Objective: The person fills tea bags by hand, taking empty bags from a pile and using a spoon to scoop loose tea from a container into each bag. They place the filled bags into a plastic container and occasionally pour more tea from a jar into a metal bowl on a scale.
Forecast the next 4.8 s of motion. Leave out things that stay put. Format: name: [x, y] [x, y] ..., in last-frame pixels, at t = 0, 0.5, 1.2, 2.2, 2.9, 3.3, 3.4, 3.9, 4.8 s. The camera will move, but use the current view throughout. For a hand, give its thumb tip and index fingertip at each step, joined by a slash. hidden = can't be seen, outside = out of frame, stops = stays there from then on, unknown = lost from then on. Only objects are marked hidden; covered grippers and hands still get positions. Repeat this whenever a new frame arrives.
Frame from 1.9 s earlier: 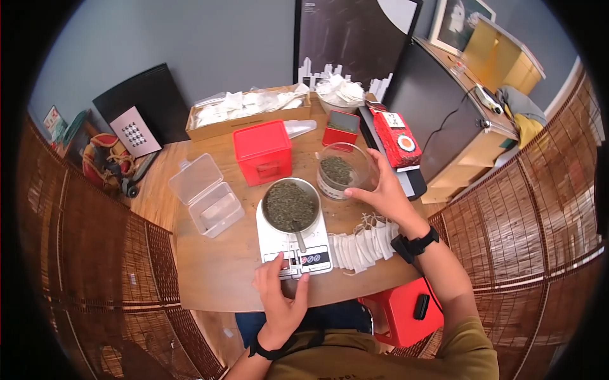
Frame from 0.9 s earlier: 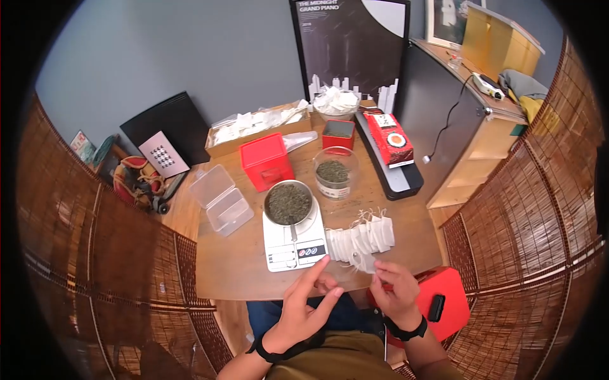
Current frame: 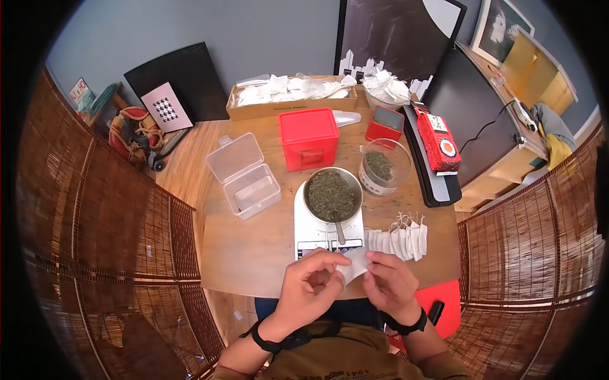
white drawstring tea bag: [353, 265] [345, 259] [348, 270] [340, 209] [325, 205] [319, 202] [316, 200] stops
metal spoon: [339, 229] [339, 229] [339, 229] [339, 229] [339, 229] [339, 229] [339, 229] [345, 228] [363, 208]
left hand: [340, 276]/[348, 263] [334, 280]/[338, 269] [340, 290]/[342, 279] [339, 223]/[331, 189] [327, 217]/[320, 186] [324, 213]/[317, 186] [320, 210]/[314, 185] [310, 206]/[301, 186] [308, 201]/[308, 190]
right hand: [365, 271]/[370, 266] [339, 295]/[351, 278] [349, 292]/[354, 287] [351, 215]/[348, 212] [337, 212]/[334, 209] [356, 226]/[354, 214] [353, 237]/[350, 219] [350, 237]/[343, 222] [368, 217]/[366, 199]

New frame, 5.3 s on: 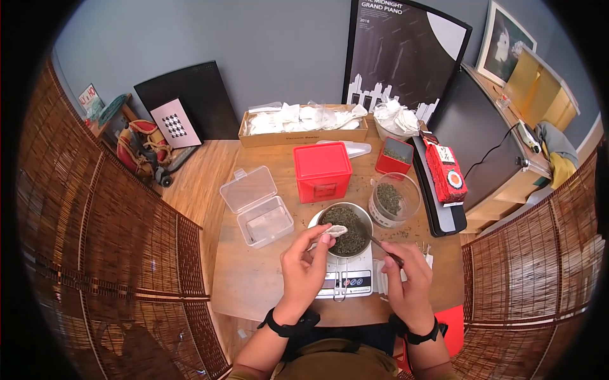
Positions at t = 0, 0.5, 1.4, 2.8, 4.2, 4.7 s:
white drawstring tea bag: [335, 232] [337, 232] [335, 239] [344, 276] [331, 231] [335, 235]
metal spoon: [379, 244] [375, 252] [380, 251] hidden [384, 229] [381, 235]
left hand: [327, 238]/[328, 227] [326, 237]/[330, 228] [325, 240]/[327, 231] [321, 264]/[329, 256] [320, 231]/[322, 224] [325, 235]/[329, 228]
right hand: [387, 259]/[385, 245] [384, 268]/[384, 254] [390, 272]/[389, 258] [357, 295]/[369, 270] [392, 241]/[392, 231] [395, 237]/[388, 232]

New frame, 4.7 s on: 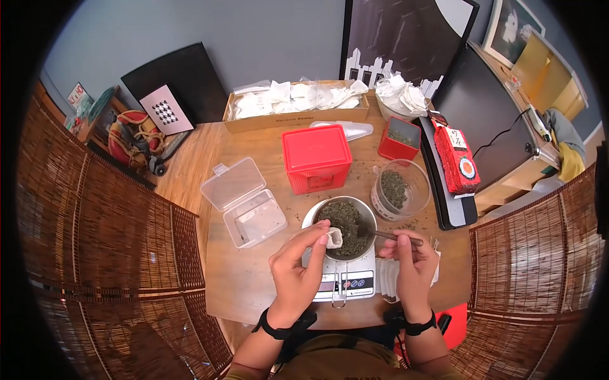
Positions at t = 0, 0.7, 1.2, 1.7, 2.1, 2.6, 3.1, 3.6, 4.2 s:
left hand: [321, 238]/[325, 229] [326, 234]/[328, 223] [328, 232]/[328, 222] [326, 229]/[327, 219] stops
right hand: [402, 238]/[394, 231] [430, 230]/[416, 226] [422, 229]/[410, 224] [409, 240]/[402, 229] [404, 244]/[400, 233] [404, 237]/[397, 229] [421, 229]/[409, 226] [419, 230]/[409, 222] [401, 255]/[397, 244]

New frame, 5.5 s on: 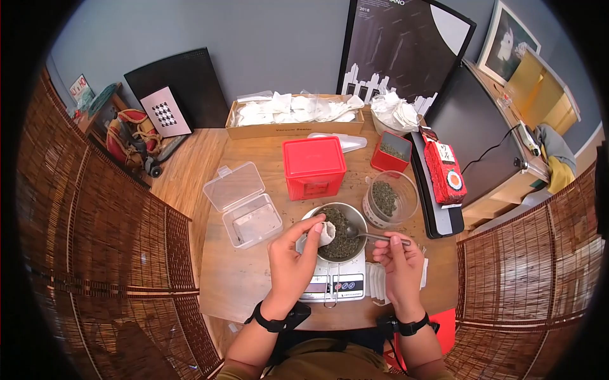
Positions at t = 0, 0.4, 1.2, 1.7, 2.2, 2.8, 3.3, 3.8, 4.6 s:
metal spoon: [377, 237] [387, 234] [373, 248] [374, 243] [380, 240] [385, 234] [377, 235] [380, 238] [385, 216]
right hand: [397, 237]/[387, 233] [414, 234]/[402, 229] [388, 259]/[385, 249] [383, 249]/[379, 242] [397, 241]/[389, 236] [410, 234]/[400, 229] [395, 240]/[390, 233] [390, 246]/[387, 235] [410, 207]/[398, 209]

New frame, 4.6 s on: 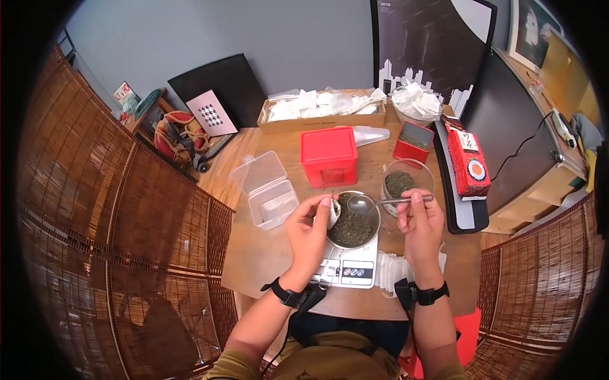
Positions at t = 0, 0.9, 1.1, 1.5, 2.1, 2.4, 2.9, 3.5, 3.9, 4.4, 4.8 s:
metal spoon: [390, 201] [380, 243] [377, 241] [375, 237] [380, 240] [380, 234] [377, 226] [376, 213] [382, 211] [387, 212] [388, 210]
left hand: [327, 201]/[332, 196] [327, 207]/[332, 202] [326, 207]/[331, 201] [319, 207]/[324, 202] [316, 207]/[321, 202] [316, 207]/[322, 202] [317, 207]/[322, 202] [319, 209]/[324, 203] [323, 212]/[326, 204] [326, 214]/[329, 206] [335, 222]/[331, 203]
right hand: [416, 193]/[404, 195] [389, 220]/[383, 235] [380, 224]/[377, 238] [381, 217]/[376, 233] [389, 213]/[382, 231] [395, 210]/[385, 222] [388, 224]/[377, 225] [391, 219]/[379, 215] [398, 211]/[391, 208] [406, 202]/[395, 206] [412, 199]/[400, 203]

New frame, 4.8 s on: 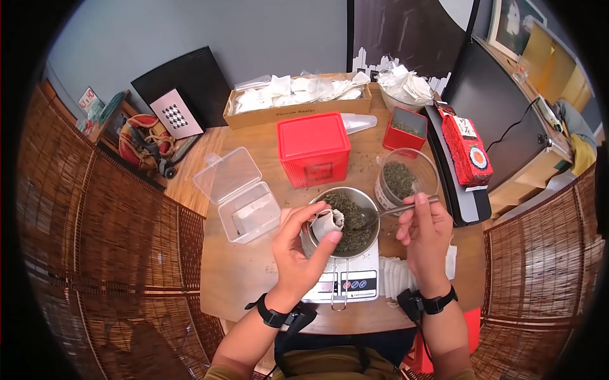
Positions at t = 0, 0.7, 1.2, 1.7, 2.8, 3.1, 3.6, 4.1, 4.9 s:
metal spoon: [393, 210] [398, 202] [384, 205] [378, 221] [392, 204] [400, 199] [389, 204] [394, 210] [392, 211]
left hand: [331, 230]/[324, 208] [347, 237]/[329, 204] [346, 235]/[329, 203] [345, 233]/[328, 202] [342, 232]/[324, 199] [344, 232]/[325, 199] [346, 233]/[326, 200] [341, 227]/[324, 200] [339, 228]/[319, 198]
right hand: [421, 195]/[406, 201] [434, 182]/[414, 190] [406, 193]/[394, 193] [383, 226]/[383, 214] [410, 190]/[394, 195] [430, 182]/[412, 189] [419, 191]/[400, 192] [408, 213]/[397, 204] [412, 201]/[395, 204]

